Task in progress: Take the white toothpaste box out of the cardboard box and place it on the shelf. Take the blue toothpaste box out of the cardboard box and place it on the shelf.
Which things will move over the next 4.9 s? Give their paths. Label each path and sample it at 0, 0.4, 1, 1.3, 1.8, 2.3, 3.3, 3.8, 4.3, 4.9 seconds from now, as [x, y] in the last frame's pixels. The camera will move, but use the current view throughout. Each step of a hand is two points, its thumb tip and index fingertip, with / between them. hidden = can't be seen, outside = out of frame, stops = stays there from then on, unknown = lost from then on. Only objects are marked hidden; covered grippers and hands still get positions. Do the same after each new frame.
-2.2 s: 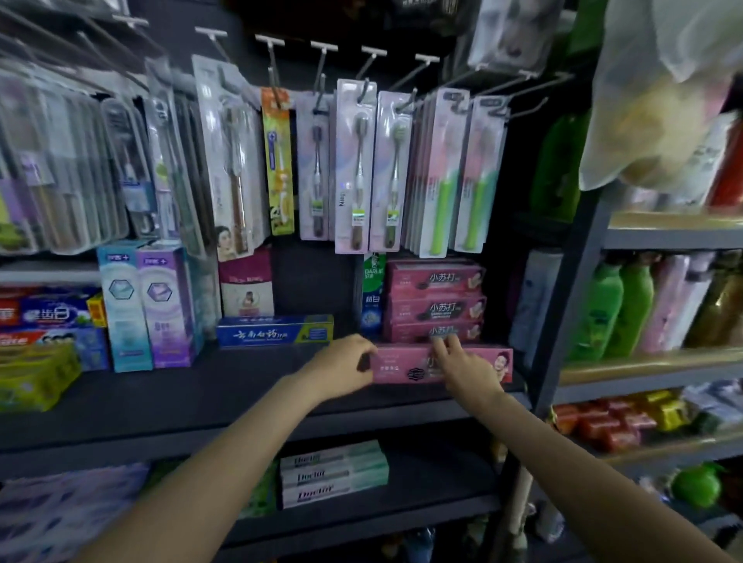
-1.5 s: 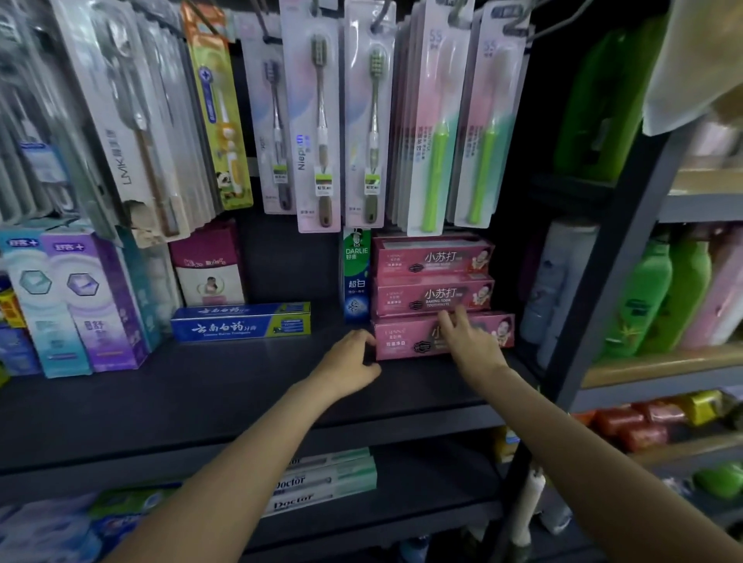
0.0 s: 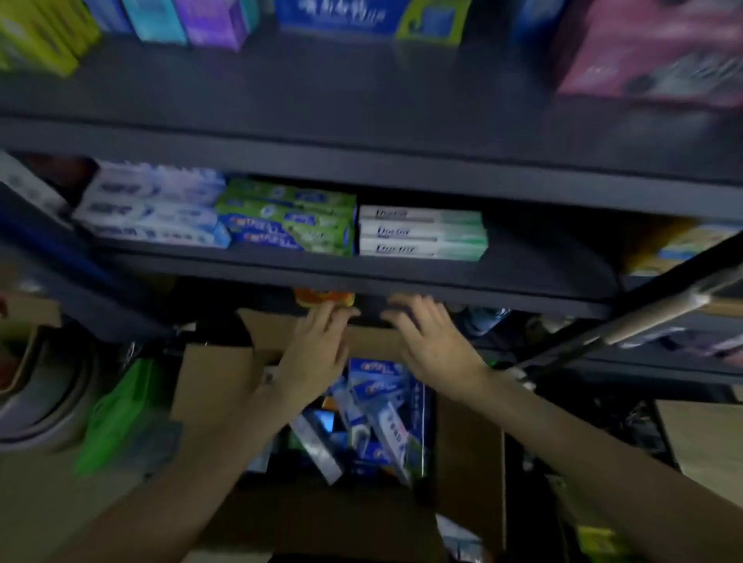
white and blue sensitive toothpaste box: [392, 432] [392, 432] [381, 451] [348, 463] [169, 330] [64, 172] [134, 251] [109, 185] [115, 176] [115, 176]
left hand: [348, 335]/[361, 307] [305, 420]/[314, 393] [280, 415]/[288, 394] [297, 427]/[306, 406] [190, 273]/[211, 239] outside [103, 254]/[112, 237] [124, 279]/[140, 256] [184, 330]/[194, 308] [259, 431]/[268, 411]
right hand: [408, 340]/[392, 310] [365, 416]/[360, 403] [352, 424]/[353, 403] [340, 450]/[340, 426] [172, 193]/[201, 175] outside [187, 272]/[199, 227] [161, 197]/[182, 169] [188, 256]/[185, 249] [293, 443]/[308, 424]

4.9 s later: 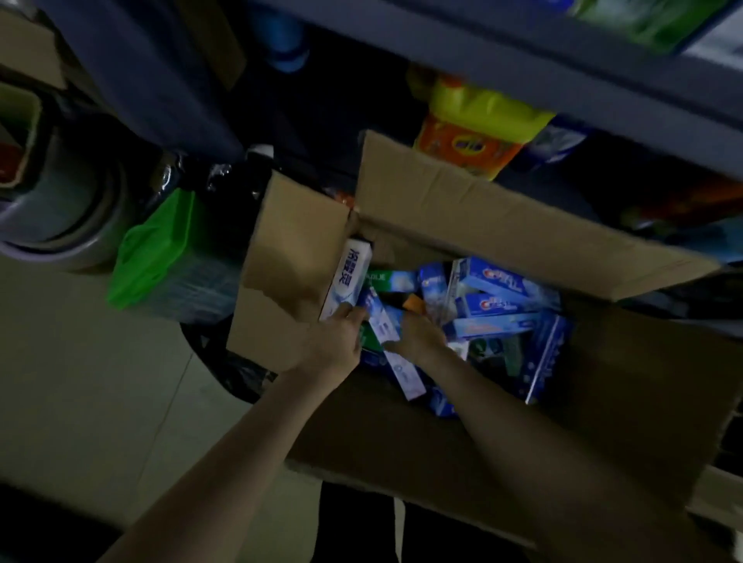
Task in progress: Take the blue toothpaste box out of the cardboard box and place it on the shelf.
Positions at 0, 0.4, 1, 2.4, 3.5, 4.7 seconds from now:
blue and pink Crest toothpaste box: [392, 344] [402, 349] hidden hidden outside outside
right hand: [381, 345]/[397, 325] [386, 339]/[400, 336] outside unknown

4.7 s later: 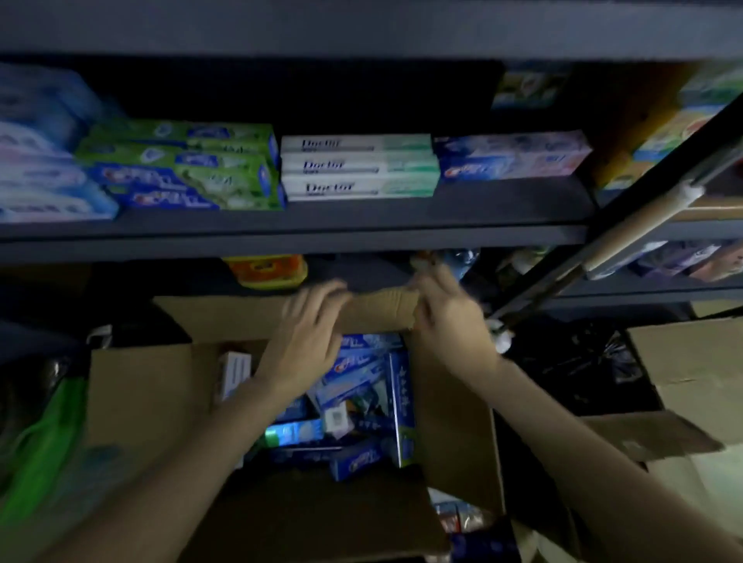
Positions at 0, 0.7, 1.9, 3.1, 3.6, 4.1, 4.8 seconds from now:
blue Crest toothpaste box: [351, 383] [359, 377] [138, 337] [126, 125] [144, 119] [82, 97] [82, 97]
left hand: [334, 324]/[345, 291] [242, 427]/[243, 397] outside [124, 212]/[117, 176] [106, 196]/[96, 156] [140, 256]/[140, 231] [232, 424]/[237, 411]
right hand: [420, 299]/[412, 291] [328, 397]/[305, 380] [155, 351]/[192, 336] [220, 155]/[223, 116] [235, 133]/[238, 100] [227, 154]/[218, 114] [332, 374]/[314, 357]

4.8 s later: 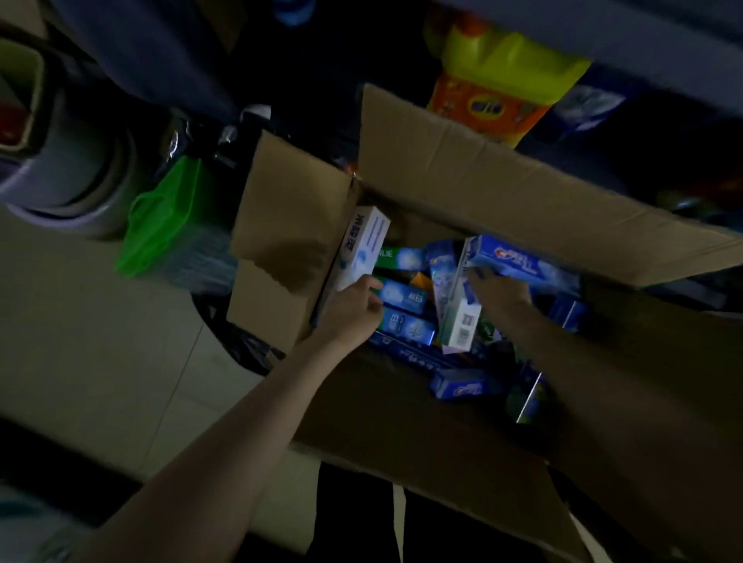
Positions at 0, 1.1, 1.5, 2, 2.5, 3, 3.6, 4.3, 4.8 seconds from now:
blue Crest toothpaste box: [511, 284] [600, 22] hidden hidden outside hidden hidden hidden hidden
blue Crest toothpaste box: [525, 263] [525, 263] [525, 263] [525, 263] [525, 263] [525, 263] [525, 263] [525, 263] [520, 278]
left hand: [378, 299]/[384, 285] outside outside outside outside outside outside [424, 285]/[431, 265] [430, 302]/[433, 271]
right hand: [489, 291]/[471, 259] [725, 210]/[701, 156] outside outside outside outside outside [514, 298]/[498, 264] [478, 277]/[469, 262]

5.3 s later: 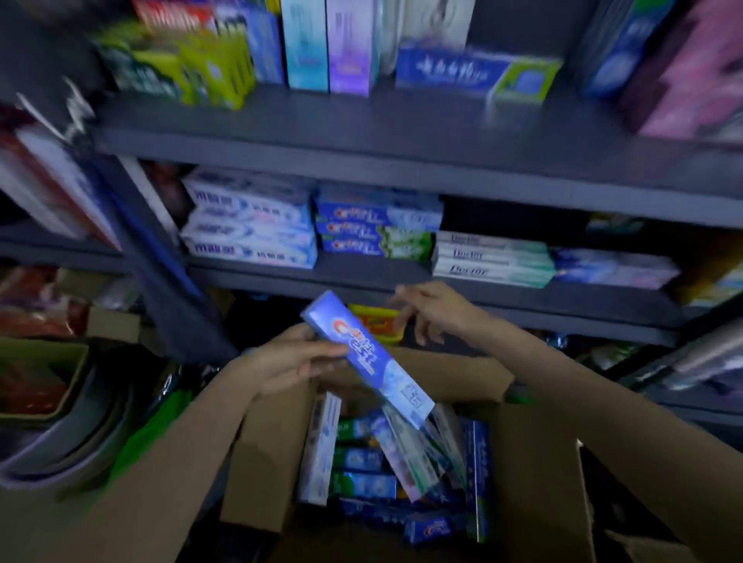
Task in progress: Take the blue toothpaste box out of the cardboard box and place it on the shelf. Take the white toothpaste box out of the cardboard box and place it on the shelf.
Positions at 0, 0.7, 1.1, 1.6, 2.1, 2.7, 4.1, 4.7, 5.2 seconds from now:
blue Crest toothpaste box: [368, 359] [379, 269] [372, 260] stops
white and green Doctor toothpaste box: [410, 450] [410, 450] [410, 450] [410, 450] [410, 441] [410, 411] [491, 274] [490, 265] [490, 265]
left hand: [345, 355]/[357, 334] [328, 287]/[308, 264] [342, 280]/[327, 258] [360, 408]/[366, 404] [362, 448]/[365, 445] [372, 402]/[373, 378] [450, 305]/[437, 274] [423, 379]/[434, 380] [394, 430]/[396, 426]
right hand: [394, 287]/[387, 308] [417, 292]/[427, 277] [415, 273]/[422, 255] [433, 399]/[434, 411] [398, 446]/[417, 417] [406, 413]/[396, 402] [538, 291]/[547, 269] [483, 427]/[460, 414] [468, 444]/[453, 434]

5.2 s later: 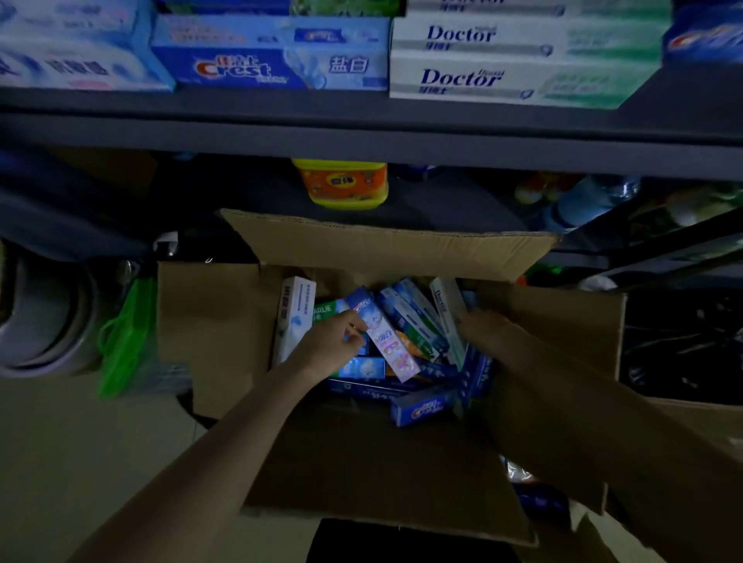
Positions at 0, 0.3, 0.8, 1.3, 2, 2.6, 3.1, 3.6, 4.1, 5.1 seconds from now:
dark blue and green toothpaste box: [476, 366] [435, 374] hidden hidden hidden hidden hidden hidden hidden hidden
white and green Doctor toothpaste box: [449, 316] [449, 316] [449, 316] [449, 316] [449, 316] [449, 316] [451, 316] [373, 361] hidden [515, 93]
left hand: [360, 334]/[365, 327] [379, 354]/[379, 306] unknown
right hand: [467, 331]/[450, 319] [421, 358]/[392, 320] unknown

